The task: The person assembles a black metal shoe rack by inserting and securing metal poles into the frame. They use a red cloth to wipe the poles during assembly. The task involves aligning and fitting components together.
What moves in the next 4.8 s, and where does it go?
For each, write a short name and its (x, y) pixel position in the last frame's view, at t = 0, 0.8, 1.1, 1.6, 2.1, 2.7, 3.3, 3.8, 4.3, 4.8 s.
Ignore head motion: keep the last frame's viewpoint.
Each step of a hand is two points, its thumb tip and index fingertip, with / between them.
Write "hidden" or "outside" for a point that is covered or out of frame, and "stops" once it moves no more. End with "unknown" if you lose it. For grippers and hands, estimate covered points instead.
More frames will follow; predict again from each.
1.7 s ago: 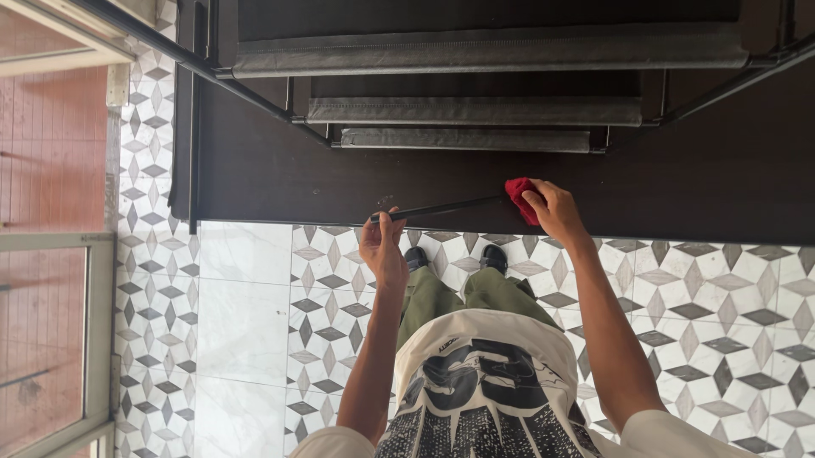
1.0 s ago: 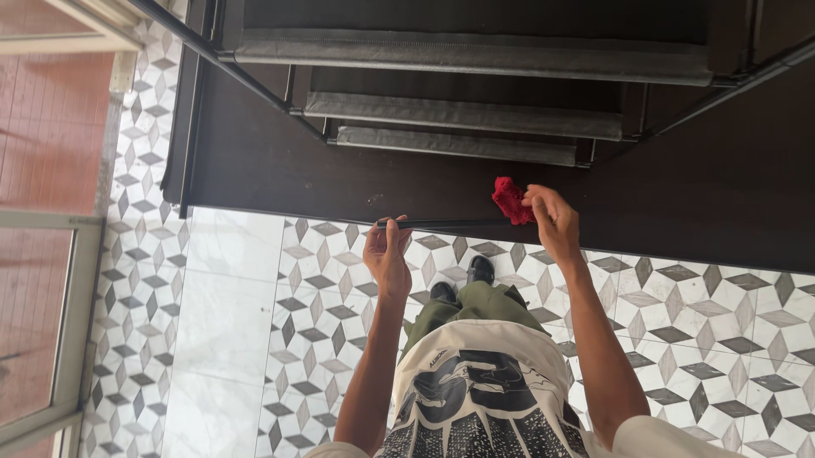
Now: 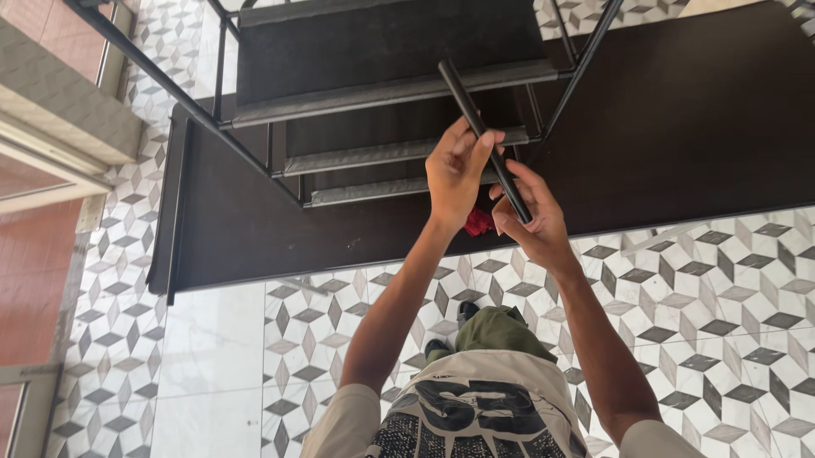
short black metal pole: (485, 141) outside outside outside outside outside outside outside outside outside
left hand: (487, 138)/(479, 112) outside outside outside outside outside outside outside outside outside
right hand: (497, 216)/(508, 164) outside outside outside outside outside outside outside outside outside

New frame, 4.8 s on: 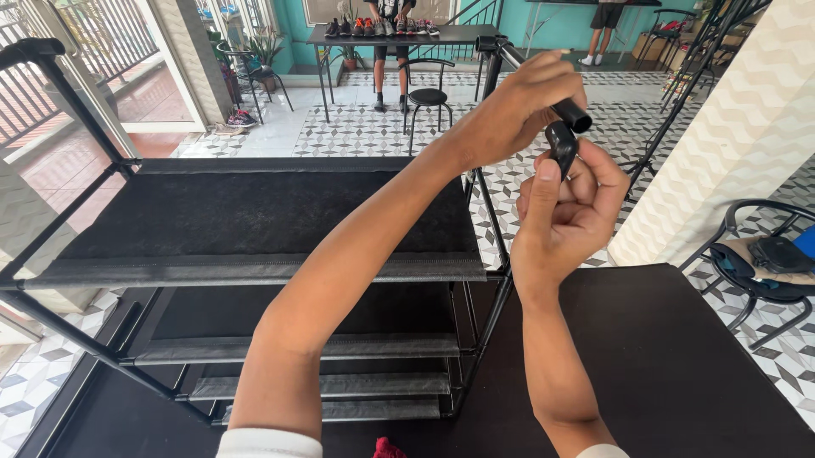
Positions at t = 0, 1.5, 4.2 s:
left hand: (562, 116)/(569, 108) (540, 107)/(560, 105) unknown
right hand: (546, 167)/(575, 153) (553, 162)/(571, 144) (544, 142)/(562, 138)

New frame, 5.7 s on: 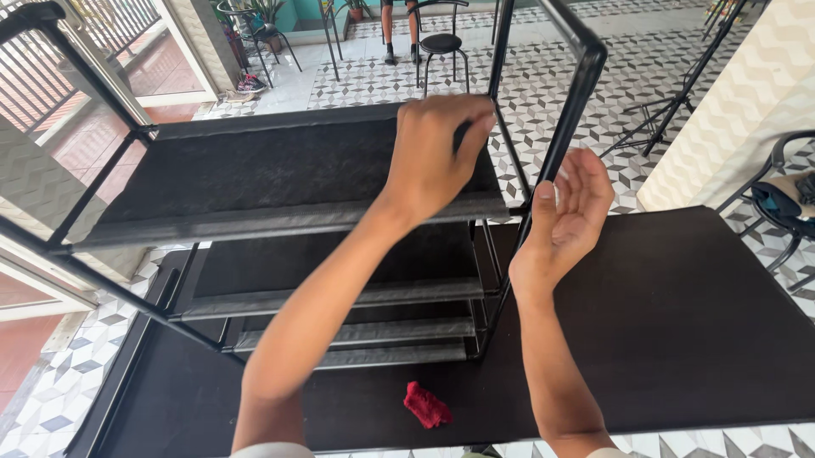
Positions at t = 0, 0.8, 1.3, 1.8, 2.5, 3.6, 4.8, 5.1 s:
red cloth: (427, 406) (427, 406) (427, 406) (355, 431) outside (137, 414) outside outside
long black metal pole: (132, 363) (132, 363) (132, 363) (132, 363) (132, 363) (132, 363) (132, 363) (149, 360)
left hand: (487, 122)/(489, 108) (376, 381)/(380, 373) outside outside outside (163, 409)/(175, 407) outside outside
right hand: (540, 185)/(584, 156) (414, 359)/(420, 350) (408, 402)/(429, 372) (363, 424)/(366, 413) (219, 436)/(210, 445) (161, 407)/(164, 409) (122, 412)/(163, 390) (149, 399)/(169, 391)

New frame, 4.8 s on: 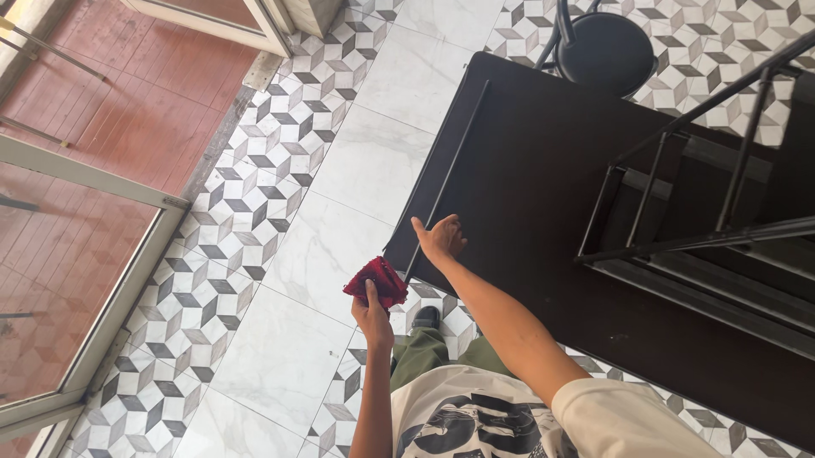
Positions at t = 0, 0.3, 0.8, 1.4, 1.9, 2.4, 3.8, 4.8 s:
red cloth: (377, 282) (374, 272) (404, 250) (440, 227) (534, 278) (617, 369) (568, 361) (739, 431)
long black metal pole: (447, 181) (452, 180) (476, 190) (424, 211) (509, 252) (597, 343) (689, 452) outside
left hand: (368, 282)/(379, 283) (366, 270)/(376, 275) (394, 247)/(404, 256) (419, 227)/(438, 226) (507, 279)/(519, 266) (604, 348)/(613, 343) (537, 309)/(555, 332) (694, 373)/(709, 396)
right hand: (413, 221)/(452, 218) (432, 218)/(451, 220) (471, 226)/(470, 234) (472, 269)/(469, 271) (549, 316)/(542, 313) (601, 367)/(593, 357) (639, 420)/(660, 424) (744, 430)/(756, 432)

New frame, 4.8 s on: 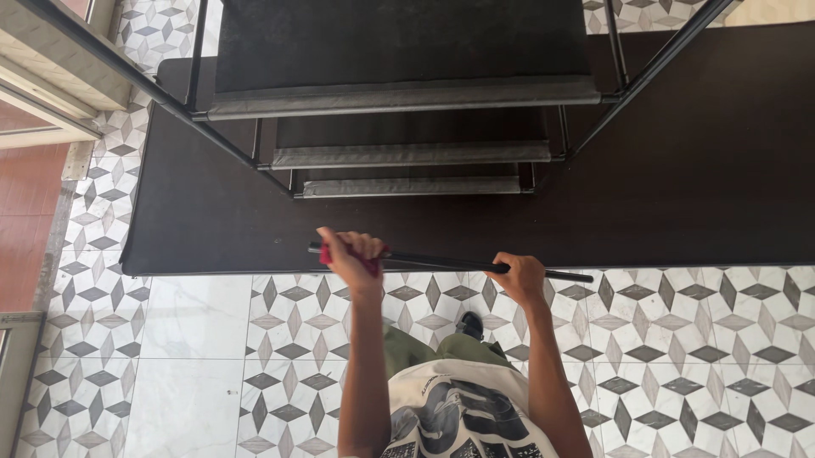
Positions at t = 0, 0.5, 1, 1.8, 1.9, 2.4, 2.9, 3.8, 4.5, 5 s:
red cloth: (350, 256) (369, 236) (368, 219) (358, 221) (349, 223) (289, 230) (297, 229) (266, 250) (321, 232) (272, 249)
long black metal pole: (455, 263) (433, 243) (415, 230) (391, 228) (389, 229) (430, 237) (411, 233) (408, 250) (380, 240) (410, 247)
left hand: (320, 231)/(348, 244) (338, 212)/(366, 226) (346, 193)/(370, 213) (340, 194)/(359, 215) (332, 195)/(352, 216) (254, 204)/(282, 221) (265, 206)/(293, 217) (232, 228)/(259, 237) (298, 208)/(321, 227) (243, 221)/(266, 240)
right hand: (482, 272)/(494, 269) (455, 251)/(470, 247) (445, 241)/(462, 237) (419, 238)/(439, 247) (420, 240)/(439, 245) (469, 242)/(483, 240) (434, 232)/(454, 235) (445, 253)/(458, 244) (410, 252)/(428, 251) (441, 253)/(456, 244)

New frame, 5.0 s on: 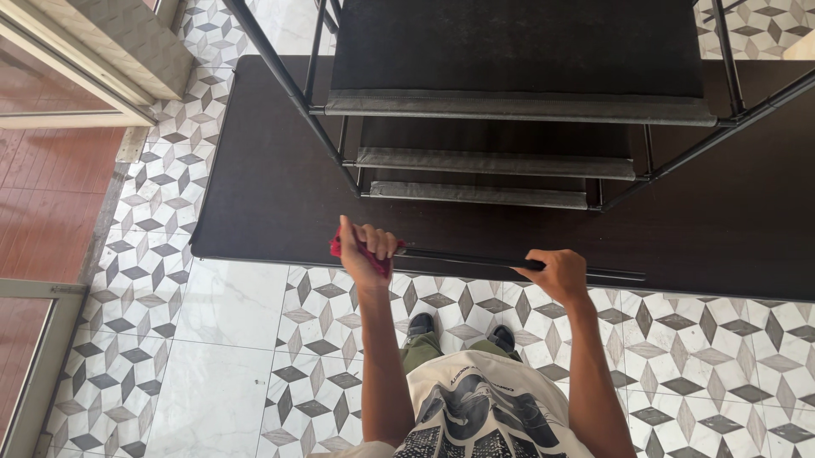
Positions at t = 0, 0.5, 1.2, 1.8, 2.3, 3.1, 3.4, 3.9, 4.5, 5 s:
red cloth: (364, 251) (415, 248) (368, 249) (432, 252) (363, 257) (444, 263) (400, 266) (363, 265) (413, 261) (371, 268)
long black metal pole: (492, 261) (461, 256) (507, 260) (440, 254) (489, 268) (445, 264) (477, 273) (507, 272) (474, 266) (517, 272)
left hand: (340, 221)/(361, 241) (395, 221)/(416, 241) (341, 222)/(364, 240) (421, 225)/(438, 249) (336, 234)/(360, 250) (434, 238)/(449, 260) (382, 240)/(405, 260) (340, 240)/(360, 257) (395, 233)/(413, 251) (347, 244)/(365, 260)
right hand: (512, 269)/(527, 262) (480, 263)/(498, 266) (524, 260)/(542, 264) (468, 270)/(487, 275) (515, 271)/(527, 272) (473, 276)/(489, 280) (504, 279)/(516, 276) (528, 271)/(547, 277) (492, 272)/(506, 265) (540, 275)/(550, 270)

